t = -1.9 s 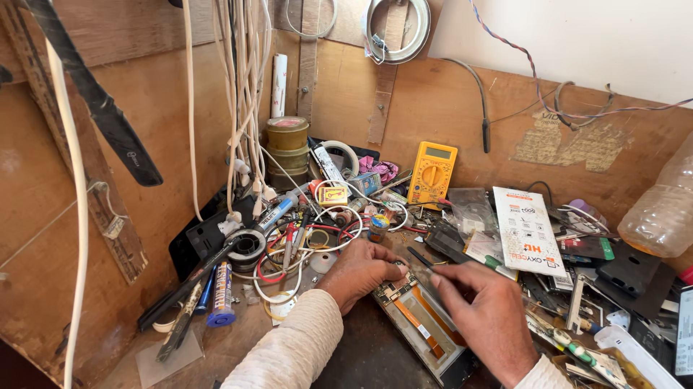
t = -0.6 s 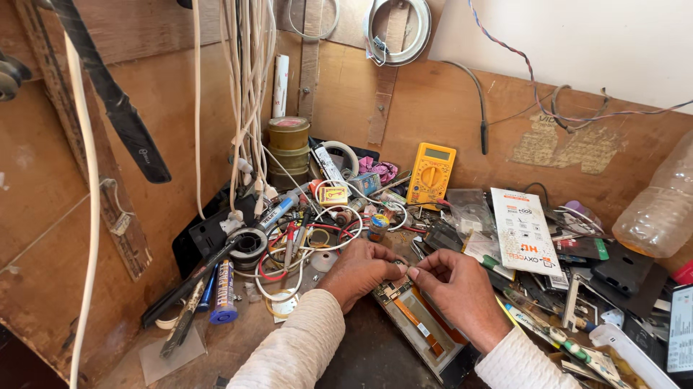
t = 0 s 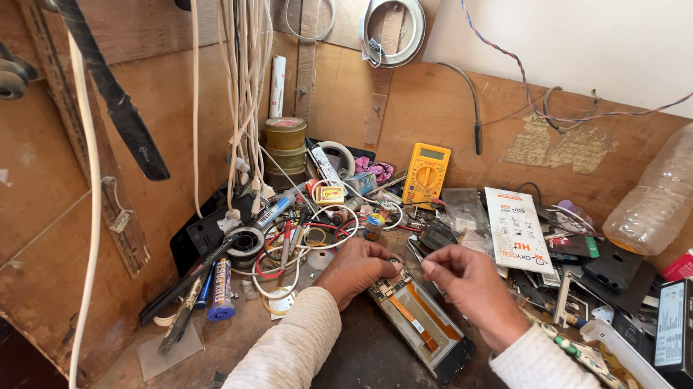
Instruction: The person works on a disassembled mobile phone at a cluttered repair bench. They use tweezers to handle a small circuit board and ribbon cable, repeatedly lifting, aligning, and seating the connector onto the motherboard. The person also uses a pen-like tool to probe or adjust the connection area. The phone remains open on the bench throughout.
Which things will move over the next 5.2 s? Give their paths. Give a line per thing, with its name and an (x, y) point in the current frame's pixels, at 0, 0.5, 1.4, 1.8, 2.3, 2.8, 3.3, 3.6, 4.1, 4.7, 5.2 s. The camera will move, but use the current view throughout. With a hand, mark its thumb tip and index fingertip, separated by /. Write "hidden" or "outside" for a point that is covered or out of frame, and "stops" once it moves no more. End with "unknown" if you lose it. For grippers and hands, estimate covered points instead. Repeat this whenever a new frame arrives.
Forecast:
right hand: (426, 269)/(425, 270) (416, 269)/(415, 272) (412, 271)/(415, 280) (413, 270)/(417, 280) (413, 272)/(416, 277) (414, 270)/(414, 278) (415, 272)/(416, 278) (416, 271)/(416, 278) (414, 272)/(416, 279) (447, 256)/(446, 259) (443, 271)/(447, 268)

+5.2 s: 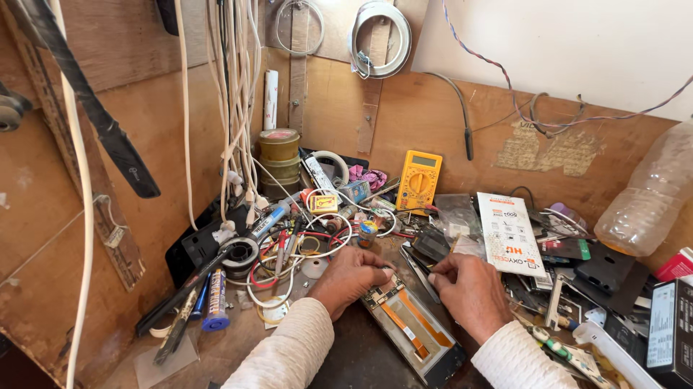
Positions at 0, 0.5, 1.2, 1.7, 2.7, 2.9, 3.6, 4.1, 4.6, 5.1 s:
metal tweezers: (420, 274) (420, 274) (411, 268) (452, 266) (417, 301) (409, 299) (403, 302) stops
right hand: (434, 276)/(439, 273) (433, 278)/(444, 279) (432, 269)/(439, 275) (472, 251)/(448, 243) (422, 295)/(422, 284) stops

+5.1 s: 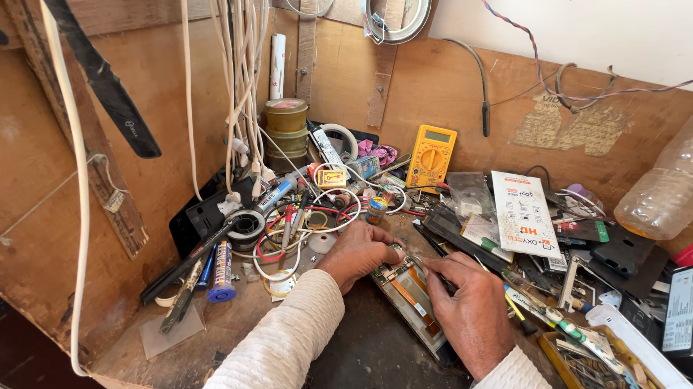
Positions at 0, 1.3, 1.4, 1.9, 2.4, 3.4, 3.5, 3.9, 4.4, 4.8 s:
metal tweezers: (433, 270) (435, 271) (435, 271) (435, 272) (435, 271) (449, 261) (452, 255) (436, 248) stops
right hand: (430, 274)/(427, 264) (431, 273)/(429, 263) (431, 273)/(429, 263) (432, 273)/(428, 263) (432, 275)/(429, 264) (436, 260)/(446, 252) (431, 255)/(440, 255) (416, 254)/(423, 268) stops

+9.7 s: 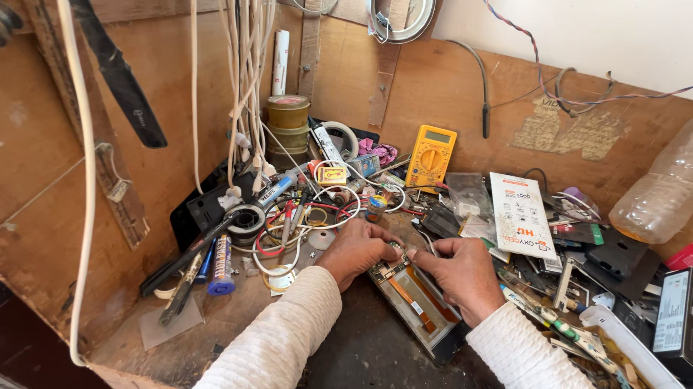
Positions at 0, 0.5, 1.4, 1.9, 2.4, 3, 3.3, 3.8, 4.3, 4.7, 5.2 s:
metal tweezers: (432, 246) (429, 247) (446, 248) (451, 245) (445, 260) (450, 255) (440, 251) stops
left hand: (396, 259)/(403, 249) (396, 258)/(401, 250) (397, 256)/(402, 249) (399, 247)/(407, 241) (399, 247)/(405, 235) (400, 259)/(401, 254) stops
right hand: (412, 252)/(417, 264) (410, 253)/(419, 268) (430, 246)/(433, 266) (436, 247)/(436, 261) (421, 265)/(429, 280) (424, 259)/(427, 273) (417, 255)/(421, 268) (416, 257)/(419, 271) stops

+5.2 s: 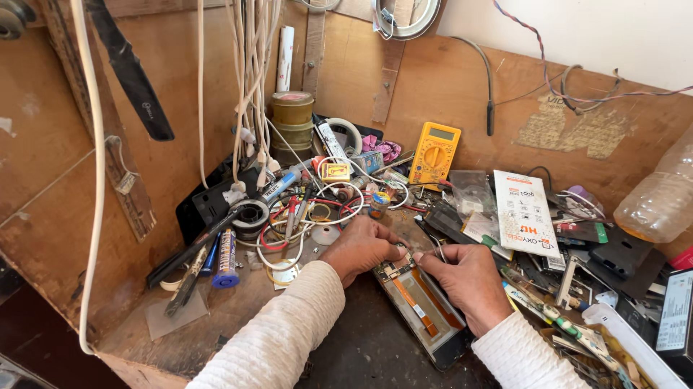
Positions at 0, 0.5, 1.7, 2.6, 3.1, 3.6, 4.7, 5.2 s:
disassembled phone with orange ribbon cables: (420, 308) (421, 307) (417, 288) (393, 271) (384, 271) (383, 269) (383, 265) (385, 270)
metal tweezers: (442, 253) (438, 252) (466, 298) (464, 274) (447, 269) (444, 266) stops
left hand: (404, 256)/(405, 250) (403, 256)/(405, 250) (408, 240)/(406, 234) (414, 250)/(401, 232) (410, 283)/(414, 268) (413, 288)/(413, 267) (406, 295)/(409, 276) (413, 284)/(410, 260)
right hand: (420, 257)/(419, 267) (419, 258)/(423, 270) (443, 268)/(437, 286) (459, 277)/(453, 276) (444, 272)/(447, 274) (429, 269)/(435, 270) (426, 268)/(437, 271) (427, 266)/(437, 276)

